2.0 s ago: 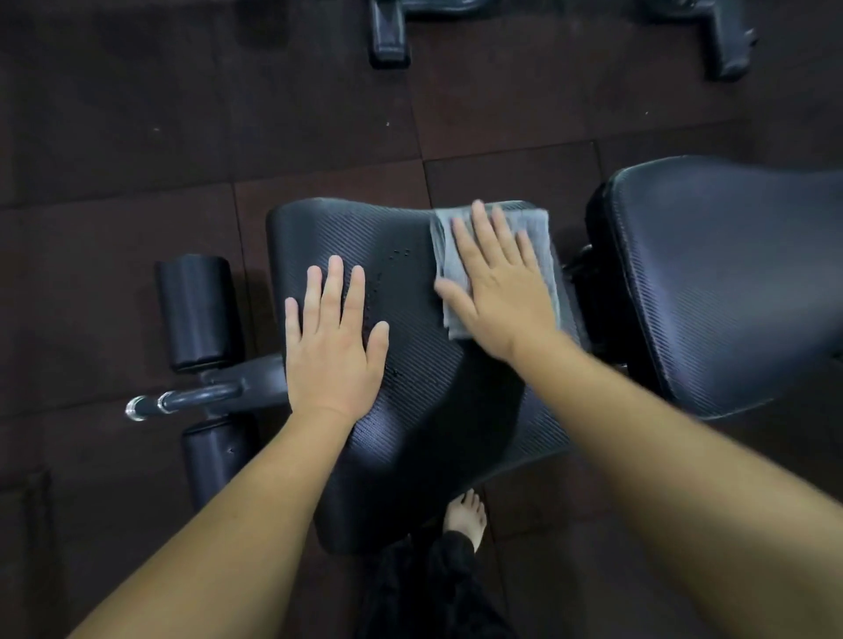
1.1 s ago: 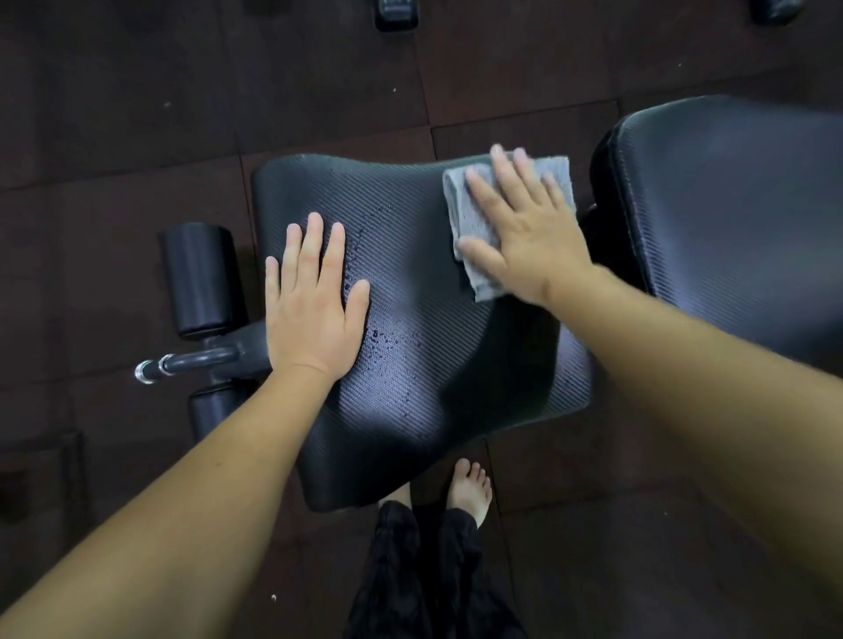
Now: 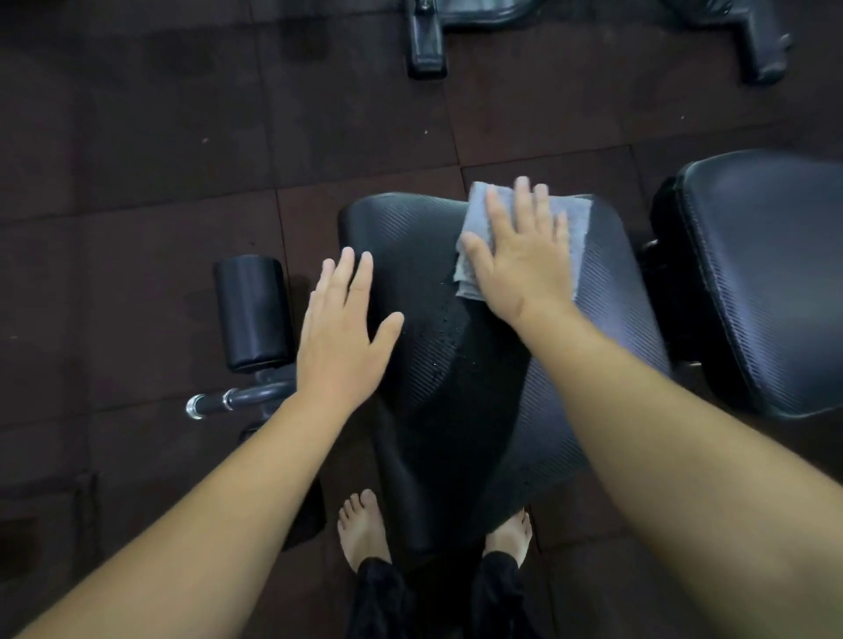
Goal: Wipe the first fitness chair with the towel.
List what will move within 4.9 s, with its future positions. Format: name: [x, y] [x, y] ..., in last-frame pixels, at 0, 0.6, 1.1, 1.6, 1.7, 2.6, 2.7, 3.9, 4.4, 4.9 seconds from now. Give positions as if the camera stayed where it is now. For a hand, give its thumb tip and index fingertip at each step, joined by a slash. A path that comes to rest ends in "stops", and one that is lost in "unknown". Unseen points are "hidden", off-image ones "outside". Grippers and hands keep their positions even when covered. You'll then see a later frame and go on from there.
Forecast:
folded gray towel: [522, 244] [404, 253] [400, 295] [407, 323] [395, 282] [420, 391] [433, 450] [608, 375] [585, 324] [426, 269]
left hand: [389, 313]/[354, 257] [359, 346]/[339, 289] [367, 397]/[343, 317] [377, 449]/[352, 352] [377, 455]/[351, 357] [390, 521]/[362, 410] [388, 520]/[361, 410] [398, 525]/[359, 403] [397, 522]/[360, 394] [395, 519]/[358, 394]
right hand: [459, 237]/[484, 191] [357, 286]/[355, 230] [358, 327]/[353, 265] [356, 336]/[353, 273] [349, 309]/[347, 245] [377, 425]/[380, 357] [385, 472]/[388, 400] [560, 367]/[604, 323] [533, 315]/[571, 268] [376, 288]/[383, 226]

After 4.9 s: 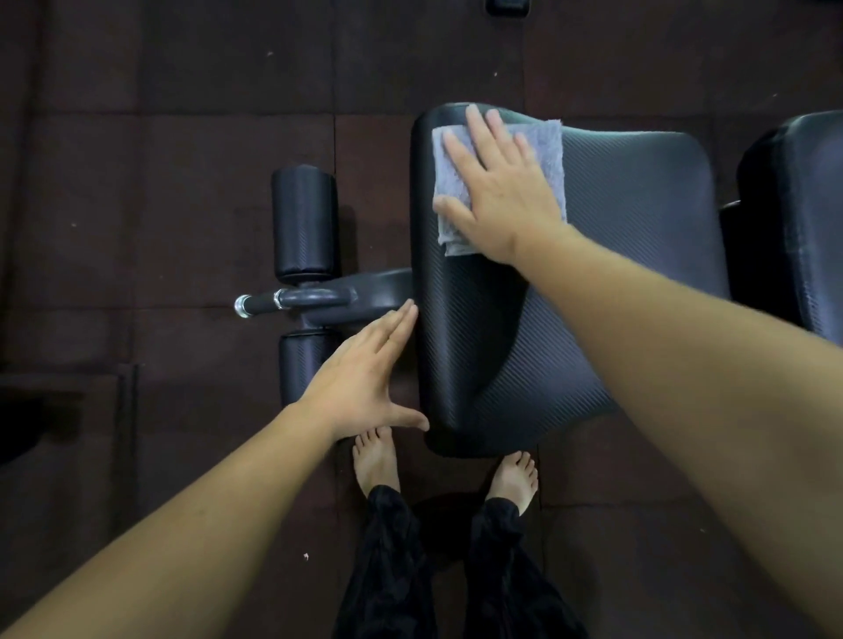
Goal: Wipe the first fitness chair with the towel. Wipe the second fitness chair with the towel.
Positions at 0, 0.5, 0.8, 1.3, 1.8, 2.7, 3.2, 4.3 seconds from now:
folded gray towel: [499, 184] [497, 331] [500, 319] [379, 228] hidden hidden hidden outside
left hand: [432, 422]/[412, 300] [425, 413]/[412, 300] [419, 393]/[409, 295] [261, 340]/[231, 208] unknown
right hand: [446, 196]/[462, 134] [442, 349]/[467, 278] [468, 325]/[467, 278] [352, 190]/[322, 137] unknown

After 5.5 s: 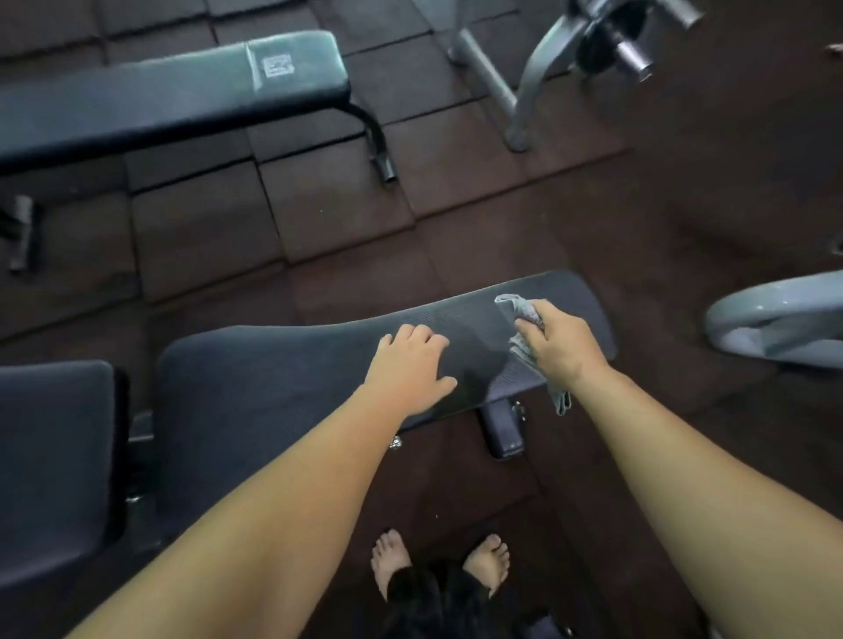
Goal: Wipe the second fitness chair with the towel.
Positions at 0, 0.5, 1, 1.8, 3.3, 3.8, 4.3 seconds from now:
folded gray towel: [531, 343] [472, 347] [477, 324] [495, 322] [583, 317] [588, 330] [570, 349]
left hand: [452, 377]/[443, 341] [431, 359]/[418, 325] stops
right hand: [518, 321]/[514, 312] [449, 352]/[453, 319] [457, 340]/[462, 307] [481, 311]/[487, 286] [567, 319]/[567, 293] [576, 327]/[586, 303] [550, 346]/[570, 323]

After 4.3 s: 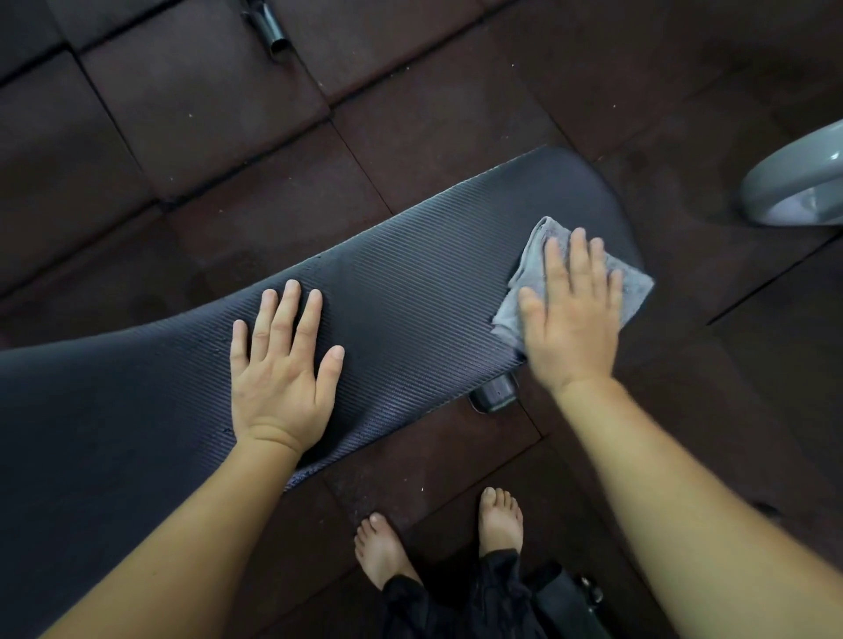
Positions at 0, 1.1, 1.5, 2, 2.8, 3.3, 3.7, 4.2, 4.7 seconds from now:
folded gray towel: [569, 289] [473, 267] [465, 251] [437, 250] [340, 299] [412, 278] [419, 335] [380, 389] [327, 369]
left hand: [330, 346]/[303, 295] [328, 347]/[302, 298] [328, 347]/[302, 296] [229, 381]/[202, 328] [209, 405]/[182, 350] stops
right hand: [537, 289]/[566, 242] [452, 249]/[466, 194] [423, 242]/[442, 185] [385, 244]/[415, 194] [286, 299]/[307, 244] [360, 281]/[393, 230] [374, 336]/[410, 287] [343, 383]/[391, 339] [285, 363]/[317, 302]

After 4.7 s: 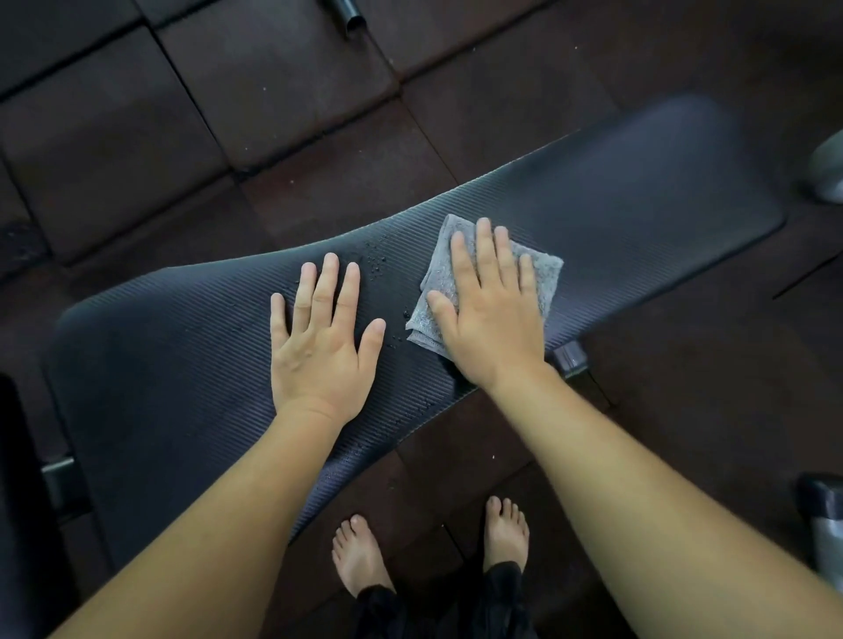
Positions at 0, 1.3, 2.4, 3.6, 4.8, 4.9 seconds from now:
folded gray towel: [483, 290] [318, 282] [462, 281] [398, 378] [198, 406] [206, 364]
left hand: [372, 319]/[341, 268] [225, 369]/[196, 315] [224, 369]/[195, 315] [225, 366]/[195, 314] outside outside
right hand: [446, 282]/[473, 226] [265, 281]/[296, 236] [408, 278]/[455, 234] [361, 372]/[392, 315] [150, 411]/[173, 338] [152, 378]/[177, 307]

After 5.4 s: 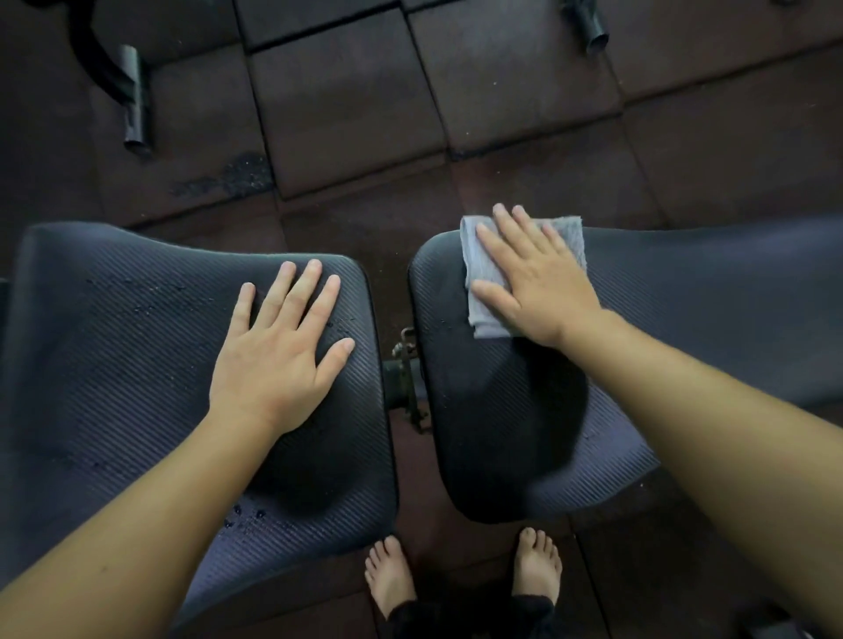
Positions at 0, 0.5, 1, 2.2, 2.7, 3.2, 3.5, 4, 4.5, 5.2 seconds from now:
folded gray towel: [524, 275] [474, 273] [460, 301] [492, 336] [543, 354] [534, 359] [517, 404] [603, 400] [619, 421] [514, 415]
right hand: [475, 278]/[484, 223] [423, 283]/[428, 231] [415, 336]/[413, 279] [470, 320]/[478, 271] [518, 345]/[578, 315] [518, 345]/[558, 293] [494, 392]/[543, 341] [595, 370]/[660, 346] [598, 393]/[669, 368] [485, 395]/[545, 356]

